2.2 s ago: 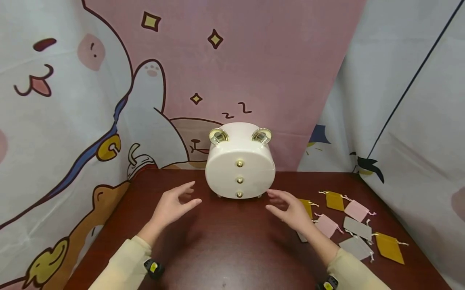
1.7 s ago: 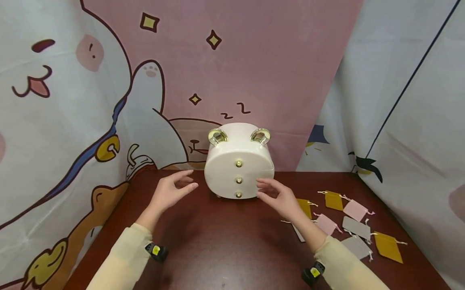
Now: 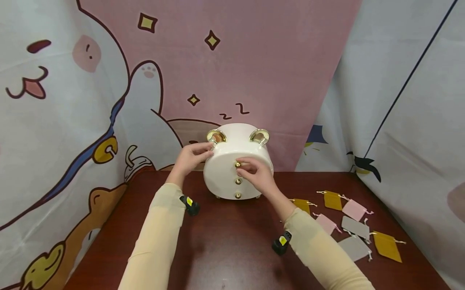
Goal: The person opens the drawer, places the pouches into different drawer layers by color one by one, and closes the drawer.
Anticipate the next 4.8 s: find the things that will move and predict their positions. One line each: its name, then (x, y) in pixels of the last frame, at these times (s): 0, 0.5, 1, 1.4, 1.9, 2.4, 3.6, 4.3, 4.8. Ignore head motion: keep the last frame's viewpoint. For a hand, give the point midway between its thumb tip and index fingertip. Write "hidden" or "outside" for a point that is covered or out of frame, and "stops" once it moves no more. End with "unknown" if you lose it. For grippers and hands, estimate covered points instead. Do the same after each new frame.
white top drawer with gold knob: (238, 163) (238, 164) (238, 166) (239, 172) (239, 177) stops
right hand: (241, 166) (241, 165) (242, 170) (243, 179) (243, 190) (242, 197) (266, 209) (300, 216) (304, 219)

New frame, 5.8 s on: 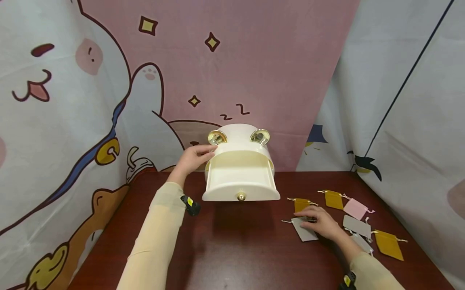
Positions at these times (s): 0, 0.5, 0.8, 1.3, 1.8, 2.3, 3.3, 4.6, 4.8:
gray drawstring pouch: (304, 230) (304, 230) (303, 230) (305, 229) (306, 221) (305, 201) (286, 168) (239, 166) (233, 174)
right hand: (303, 221) (303, 222) (304, 221) (307, 219) (310, 209) (312, 190) (293, 156) (243, 152) (242, 153)

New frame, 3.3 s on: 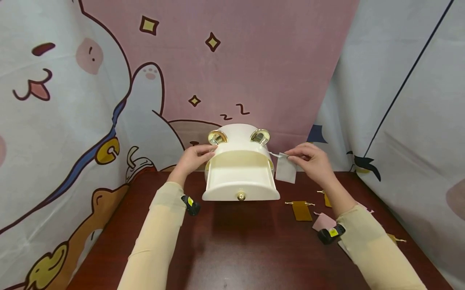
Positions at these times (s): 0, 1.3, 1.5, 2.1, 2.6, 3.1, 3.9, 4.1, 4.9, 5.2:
gray drawstring pouch: (286, 168) (239, 165) (233, 174) stops
right hand: (293, 156) (244, 152) (242, 153) (262, 158) (285, 169) (304, 185) (337, 211) (347, 216) (370, 231) (370, 236)

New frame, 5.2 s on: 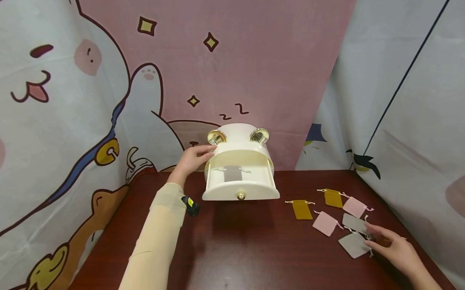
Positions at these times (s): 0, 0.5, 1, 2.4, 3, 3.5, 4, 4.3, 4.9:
gray drawstring pouch: (355, 245) (355, 245) (354, 245) (346, 228) (324, 215) (311, 197) (300, 178) (290, 169) (264, 167)
right hand: (370, 234) (366, 238) (365, 238) (360, 219) (335, 205) (323, 187) (311, 168) (300, 158) (271, 155)

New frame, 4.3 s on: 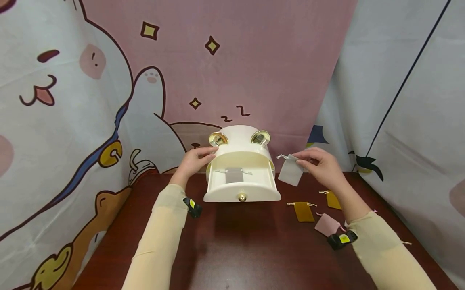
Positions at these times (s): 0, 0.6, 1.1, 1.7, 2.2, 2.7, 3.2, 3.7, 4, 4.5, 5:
gray drawstring pouch: (291, 171) (265, 168) (258, 171) (256, 177) stops
right hand: (301, 160) (272, 156) (262, 161) (268, 163) (285, 170) (301, 182) (322, 193) (350, 202) (360, 210) (372, 218) (375, 225)

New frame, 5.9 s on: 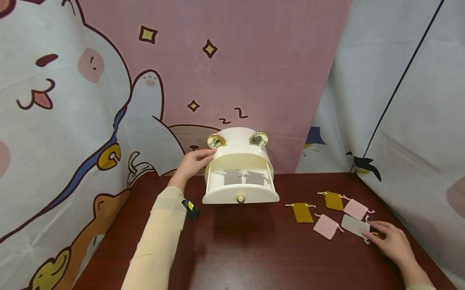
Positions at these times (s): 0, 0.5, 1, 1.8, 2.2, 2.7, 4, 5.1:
gray drawstring pouch: (355, 226) (353, 227) (349, 226) (342, 209) (331, 201) (309, 189) (255, 169) (238, 176)
right hand: (373, 228) (370, 225) (366, 221) (357, 202) (345, 193) (322, 179) (261, 154) (248, 159)

